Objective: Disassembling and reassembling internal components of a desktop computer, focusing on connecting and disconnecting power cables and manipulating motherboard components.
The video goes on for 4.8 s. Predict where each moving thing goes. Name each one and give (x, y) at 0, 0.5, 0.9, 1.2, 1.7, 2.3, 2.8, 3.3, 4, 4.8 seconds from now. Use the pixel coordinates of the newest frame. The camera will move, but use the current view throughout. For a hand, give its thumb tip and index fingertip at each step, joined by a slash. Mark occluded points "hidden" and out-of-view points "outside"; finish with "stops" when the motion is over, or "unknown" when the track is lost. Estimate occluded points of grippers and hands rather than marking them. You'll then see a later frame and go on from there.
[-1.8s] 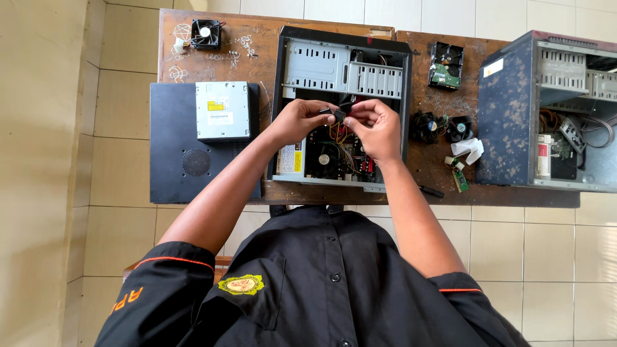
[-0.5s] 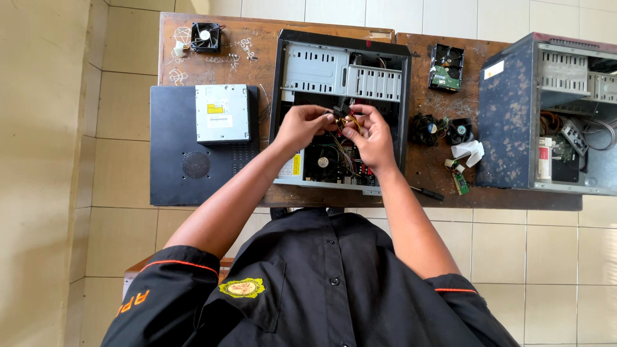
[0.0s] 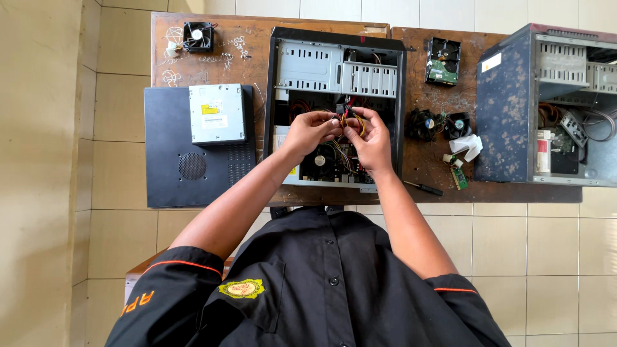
multicolored power cable bundle: (346, 120) (317, 110) (305, 103) (307, 97) (314, 104) (319, 132) (321, 135) (331, 125) (303, 117) (303, 117)
left hand: (339, 121)/(337, 116) (323, 134)/(295, 112) (314, 142)/(322, 119) (311, 134)/(318, 106) (310, 122)/(316, 98) (316, 119)/(319, 97) (322, 128)/(325, 116) (319, 119)/(314, 110) (321, 124)/(309, 114) (308, 146)/(310, 128)
right hand: (344, 128)/(354, 107) (320, 118)/(324, 104) (313, 102)/(319, 100) (316, 93)/(319, 94) (327, 113)/(331, 96) (326, 121)/(317, 101) (333, 120)/(321, 94) (343, 142)/(332, 132) (343, 155)/(336, 144) (342, 158)/(336, 145)

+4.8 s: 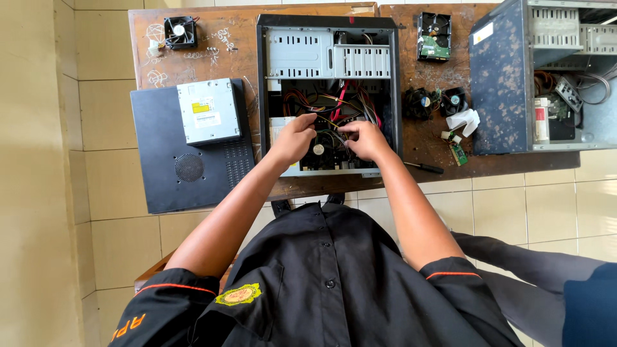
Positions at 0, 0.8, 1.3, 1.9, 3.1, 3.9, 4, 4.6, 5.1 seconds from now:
multicolored power cable bundle: (304, 100) (304, 100) (304, 100) (304, 100) (307, 94) (292, 99) (290, 99) (305, 100) (305, 100)
yellow and black power cable: (331, 125) (347, 138) (353, 139) (349, 136) (310, 111) hidden hidden hidden hidden
left hand: (313, 132)/(313, 114) (335, 135)/(338, 133) (343, 133)/(351, 125) (340, 139)/(350, 126) (301, 96)/(306, 87) (269, 111)/(278, 102) (266, 115)/(275, 106) (274, 126)/(281, 116) (303, 123)/(296, 105)
right hand: (348, 142)/(339, 130) (358, 140)/(352, 135) (358, 144)/(354, 132) (357, 139)/(354, 128) (309, 113)/(300, 105) (299, 103)/(290, 101) (298, 100)/(290, 97) (329, 93)/(317, 92) (345, 123)/(326, 116)

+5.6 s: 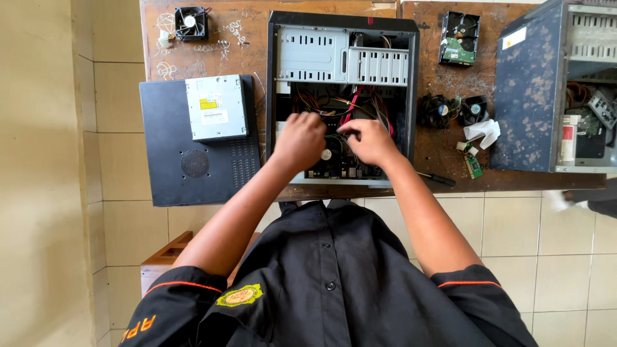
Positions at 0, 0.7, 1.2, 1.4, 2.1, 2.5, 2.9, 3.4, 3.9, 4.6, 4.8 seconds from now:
left hand: (318, 136)/(316, 127) (320, 157)/(311, 149) (326, 154)/(316, 148) (324, 151)/(316, 148) (317, 151)/(316, 152) (305, 186)/(315, 181) (287, 184)/(298, 178) (284, 182)/(296, 177) (322, 119)/(326, 115) (320, 122)/(320, 129) (326, 124)/(320, 127)
right hand: (353, 133)/(340, 132) (345, 155)/(331, 130) (350, 155)/(332, 126) (350, 156)/(333, 126) (360, 153)/(353, 139) (337, 155)/(327, 142) (321, 146)/(316, 135) (317, 152)/(320, 147) (368, 146)/(364, 127) (370, 142)/(364, 122) (370, 143)/(366, 121)

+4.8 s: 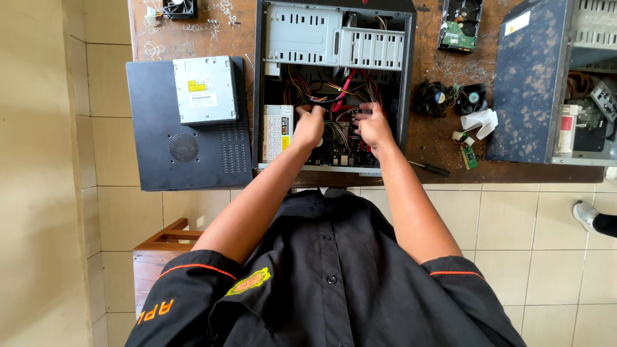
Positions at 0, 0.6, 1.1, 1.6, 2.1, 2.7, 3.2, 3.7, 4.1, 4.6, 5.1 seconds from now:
left hand: (319, 108)/(313, 112) (257, 114)/(252, 97) (256, 113)/(245, 93) (349, 129)/(354, 127) (347, 126)/(342, 131) (346, 126)/(341, 130) (351, 127)/(360, 127) (362, 124)/(356, 127) (361, 125)/(352, 125) (361, 128)/(358, 126) (369, 133)/(365, 131)
right hand: (365, 130)/(362, 107) (289, 132)/(289, 100) (305, 137)/(306, 105) (400, 136)/(405, 119) (401, 142)/(404, 126) (399, 142)/(404, 128) (403, 128)/(391, 110) (369, 153)/(369, 126) (370, 151)/(370, 124) (372, 148)/(374, 123) (373, 151)/(371, 151)

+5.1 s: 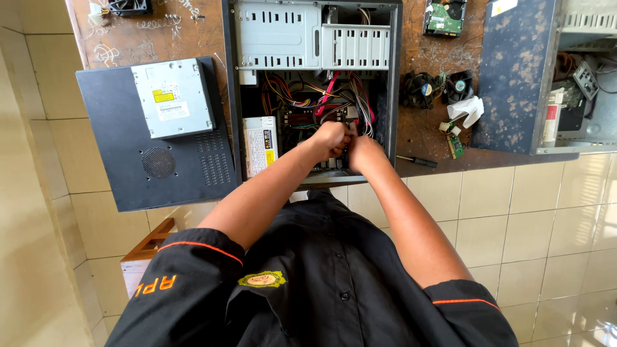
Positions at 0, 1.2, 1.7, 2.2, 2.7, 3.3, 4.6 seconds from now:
left hand: (351, 134)/(347, 132) (344, 136)/(350, 126) (342, 123)/(337, 124) (340, 122)/(335, 125) (339, 121)/(336, 123) (343, 121)/(338, 125) (338, 121)/(341, 125)

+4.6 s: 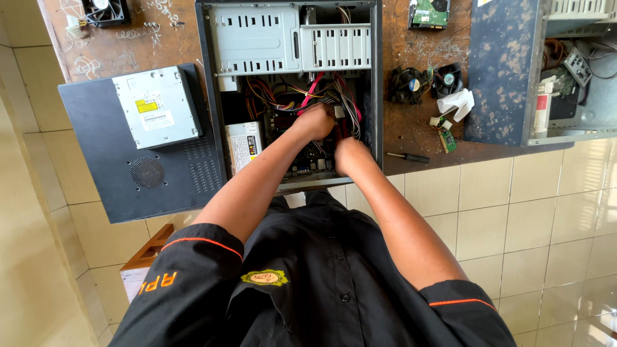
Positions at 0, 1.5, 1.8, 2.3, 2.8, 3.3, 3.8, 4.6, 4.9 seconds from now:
black-handled screwdriver: (410, 157) (410, 157) (410, 157) (410, 157) (410, 157) (410, 157) (410, 157) (417, 158) (440, 163)
left hand: (330, 119)/(333, 123) (339, 123)/(336, 125) (342, 116)/(338, 117) (330, 117)/(326, 120) (327, 122)/(332, 128) (328, 138)/(330, 148) (358, 123)/(353, 125) (399, 154)/(397, 152) (414, 158)/(414, 158)
right hand: (338, 156)/(342, 162) (336, 158)/(345, 154) (338, 157)/(345, 156) (337, 162)/(345, 126) (333, 160)/(341, 132) (335, 158)/(337, 134) (351, 158)/(350, 143) (423, 165)/(426, 155) (444, 168)/(449, 160)

